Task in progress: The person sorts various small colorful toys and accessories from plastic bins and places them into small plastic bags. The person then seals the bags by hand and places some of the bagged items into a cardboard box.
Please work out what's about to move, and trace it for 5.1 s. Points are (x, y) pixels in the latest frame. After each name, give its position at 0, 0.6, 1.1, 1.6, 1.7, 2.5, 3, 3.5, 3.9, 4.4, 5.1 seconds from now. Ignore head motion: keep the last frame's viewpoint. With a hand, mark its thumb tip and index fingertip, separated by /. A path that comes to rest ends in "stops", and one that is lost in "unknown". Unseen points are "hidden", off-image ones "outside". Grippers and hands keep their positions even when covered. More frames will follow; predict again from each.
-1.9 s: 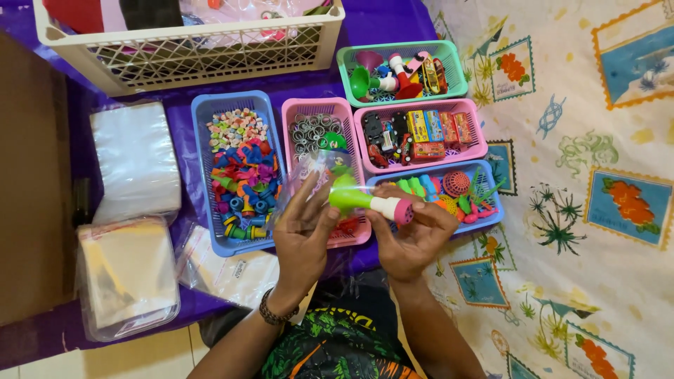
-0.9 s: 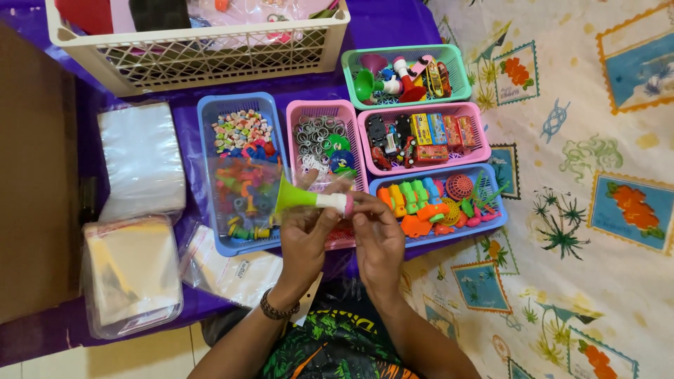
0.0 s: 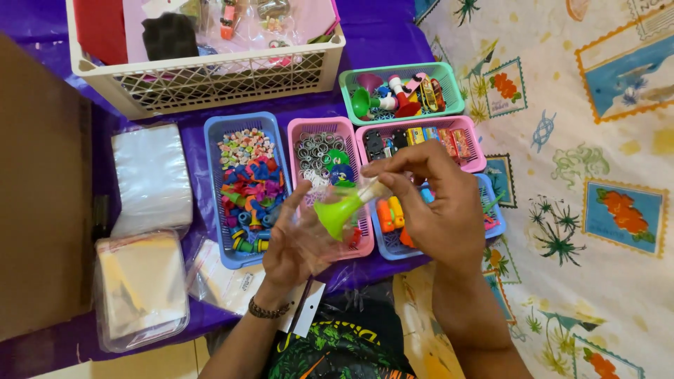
green toy horn with white and pink top: (349, 206) (350, 191) (351, 203) (346, 223) (346, 225) (346, 226) (346, 230) (340, 232) (345, 245) (352, 235) (294, 232)
plain clear plastic bag: (335, 214) (347, 198) (349, 208) (347, 223) (348, 226) (346, 226) (343, 228) (339, 231) (342, 238) (338, 224) (279, 228)
left hand: (271, 229)/(308, 180) (327, 224)/(320, 200) (346, 243)/(331, 197) (354, 256)/(338, 202) (359, 248)/(345, 213) (350, 230)/(336, 216) (337, 225)/(334, 209) (310, 205)/(319, 196) (306, 206)/(313, 194) (309, 218)/(300, 178) (276, 224)/(260, 187)
right hand: (376, 172)/(383, 171) (400, 170)/(376, 155) (374, 193)/(394, 188) (362, 183)/(368, 186) (359, 189)/(368, 192) (340, 188)/(346, 178) (334, 200)/(343, 184) (342, 193)/(347, 180) (365, 191)/(364, 182) (368, 194)/(362, 207) (279, 209)/(277, 193)

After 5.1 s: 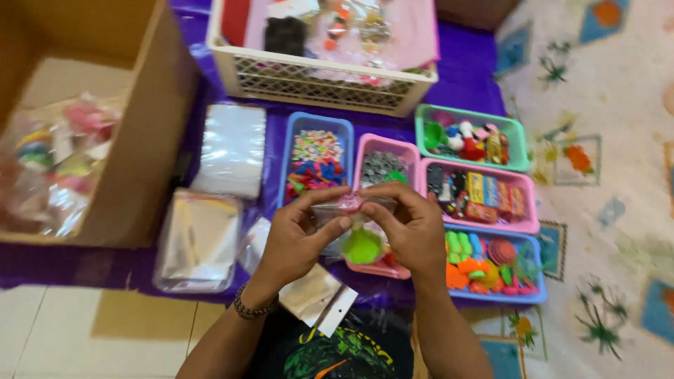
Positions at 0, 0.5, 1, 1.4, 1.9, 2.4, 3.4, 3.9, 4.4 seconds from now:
green toy horn with white and pink top: (359, 235) (183, 249) (80, 226) (21, 144) (65, 177) (39, 177) (52, 176) (61, 175) hidden
plain clear plastic bag: (353, 226) (154, 244) (30, 229) (1, 136) (48, 174) (25, 174) hidden hidden hidden
left hand: (351, 222)/(345, 185) (149, 247)/(126, 213) (3, 224)/outside outside (20, 173)/(27, 168) (9, 175)/(3, 171) (334, 312)/(343, 286) (291, 289)/(294, 269) (308, 313)/(319, 299)
right hand: (360, 209)/(361, 194) (168, 240)/(161, 185) (68, 232)/(47, 203) (21, 143)/(2, 109) (68, 189)/(54, 177) (29, 161)/outside (360, 299)/(351, 289) (363, 287)/(356, 279) (344, 290)/(335, 284)

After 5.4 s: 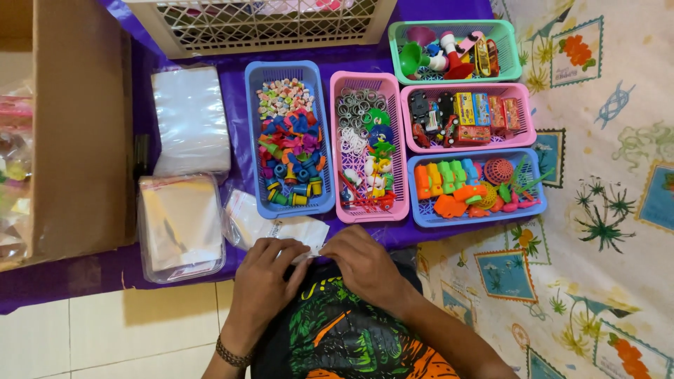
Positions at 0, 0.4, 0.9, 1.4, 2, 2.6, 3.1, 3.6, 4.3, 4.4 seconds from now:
clear plastic bag with white header: (290, 236) (382, 244) (385, 207) (334, 169) (382, 164) (414, 137) (425, 125) (386, 147) (362, 180) (361, 179)
red-orange mini skateboard: (493, 57) (493, 57) (493, 57) (493, 57) (493, 57) (493, 57) (497, 50) (491, 165) (411, 193) (409, 191)
left hand: (309, 257)/(304, 249) (322, 277)/(309, 244) (388, 233)/(402, 223) (355, 175)/(356, 167) (411, 174)/(411, 147) (432, 126)/(442, 124) (442, 111)/(456, 112) (405, 138)/(419, 132) (394, 179)/(404, 169) (392, 182)/(396, 164)
right hand: (329, 251)/(324, 252) (437, 203)/(433, 195) (421, 189)/(430, 141) (420, 211)/(427, 211) (442, 188)/(442, 191) (510, 89)/(513, 84) (513, 59)/(515, 56) (503, 182)/(504, 170) (434, 199)/(429, 190) (436, 196)/(444, 196)

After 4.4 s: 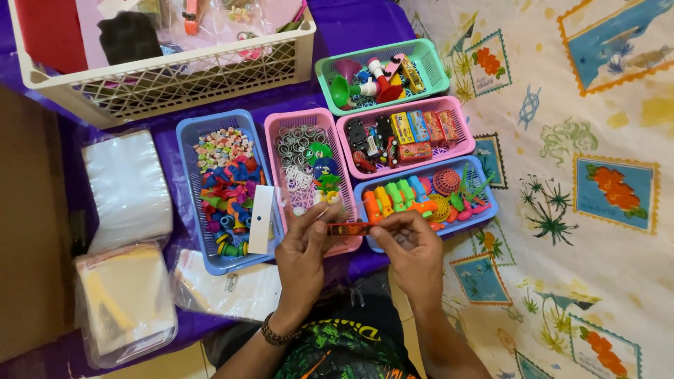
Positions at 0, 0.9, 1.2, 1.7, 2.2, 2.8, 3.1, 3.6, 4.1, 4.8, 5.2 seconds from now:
clear plastic bag with white header: (298, 224) (297, 222) (281, 222) (303, 234) (262, 289) (196, 320) (183, 336) (198, 324) (201, 298) (225, 303) (207, 306)
red-orange mini skateboard: (347, 228) (303, 230) (284, 226) (308, 232) (272, 283) (212, 312) (195, 335) (208, 318) (216, 296) (231, 304) (213, 308)
left hand: (321, 226)/(326, 205) (323, 226)/(317, 204) (292, 223)/(286, 200) (207, 264)/(221, 209) (223, 271)/(237, 252) (160, 321)/(178, 313) (145, 324)/(164, 298) (164, 291)/(181, 270) (174, 276)/(184, 246) (203, 264)/(212, 245) (190, 270)/(206, 253)
right hand: (374, 229)/(382, 228) (357, 234)/(367, 227) (372, 222)/(384, 199) (344, 207)/(349, 202) (270, 230)/(269, 227) (193, 266)/(194, 261) (175, 288)/(174, 279) (170, 280)/(171, 268) (186, 253)/(198, 251) (207, 242)/(210, 231) (203, 251)/(201, 243)

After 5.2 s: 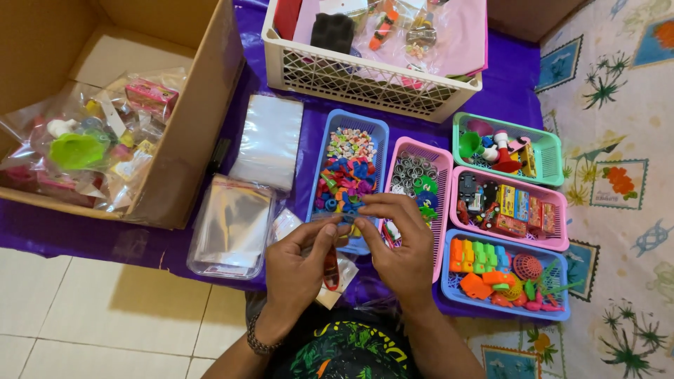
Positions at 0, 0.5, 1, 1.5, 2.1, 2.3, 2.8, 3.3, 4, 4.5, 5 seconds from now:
clear plastic bag with white header: (333, 263) (329, 274) (311, 249) (317, 255) (311, 252) (322, 254) (330, 256) (364, 287) (350, 288) (338, 288) (317, 239)
red-orange mini skateboard: (331, 267) (322, 282) (310, 251) (317, 257) (312, 253) (324, 255) (331, 258) (354, 291) (350, 292) (343, 290) (317, 238)
left hand: (331, 228)/(339, 221) (335, 242)/(341, 231) (298, 212)/(306, 202) (307, 218)/(316, 209) (296, 214)/(305, 207) (311, 216)/(319, 208) (324, 225)/(332, 216) (362, 266)/(368, 256) (338, 262)/(354, 253) (317, 250)/(334, 240) (288, 208)/(297, 198)
right hand: (357, 218)/(359, 212) (358, 215)/(355, 219) (410, 286)/(407, 286) (374, 304)/(372, 303) (385, 313)/(366, 298) (392, 316)/(373, 307) (387, 310)/(366, 300) (387, 268)/(388, 263) (374, 267)/(377, 250) (369, 251)/(369, 245) (337, 200)/(337, 194)

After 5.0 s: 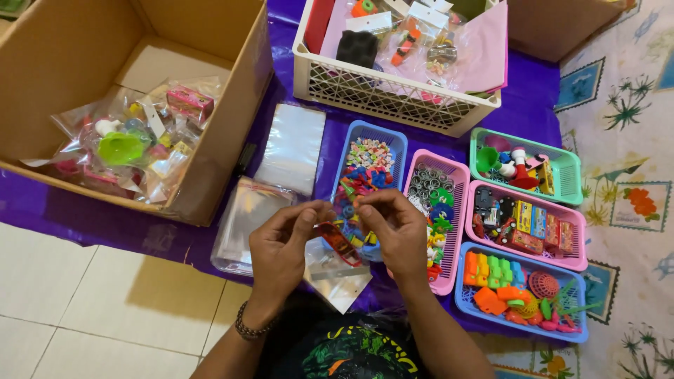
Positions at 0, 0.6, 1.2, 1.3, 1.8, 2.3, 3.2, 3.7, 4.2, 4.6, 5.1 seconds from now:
clear plastic bag with white header: (339, 242) (335, 244) (319, 211) (319, 206) (289, 204) (288, 199) (263, 215) (274, 214) (280, 217) (278, 224) (272, 253)
red-orange mini skateboard: (339, 241) (337, 242) (321, 211) (322, 205) (292, 204) (292, 199) (272, 208) (278, 216) (288, 227) (289, 231) (269, 252)
left hand: (313, 210)/(322, 202) (302, 196)/(311, 187) (282, 166)/(291, 160) (277, 163)/(286, 158) (244, 160)/(251, 149) (238, 173)/(249, 169) (265, 230)/(243, 176) (261, 230)/(265, 200) (276, 226)/(273, 214) (265, 216)/(270, 199) (225, 233)/(243, 208)
right hand: (359, 206)/(359, 200) (347, 198)/(347, 189) (336, 167)/(335, 154) (336, 162)/(334, 155) (311, 154)/(305, 139) (313, 144)/(312, 140) (282, 194)/(293, 168) (290, 200)/(307, 177) (294, 200)/(309, 183) (275, 228)/(277, 193) (348, 133)/(327, 158)

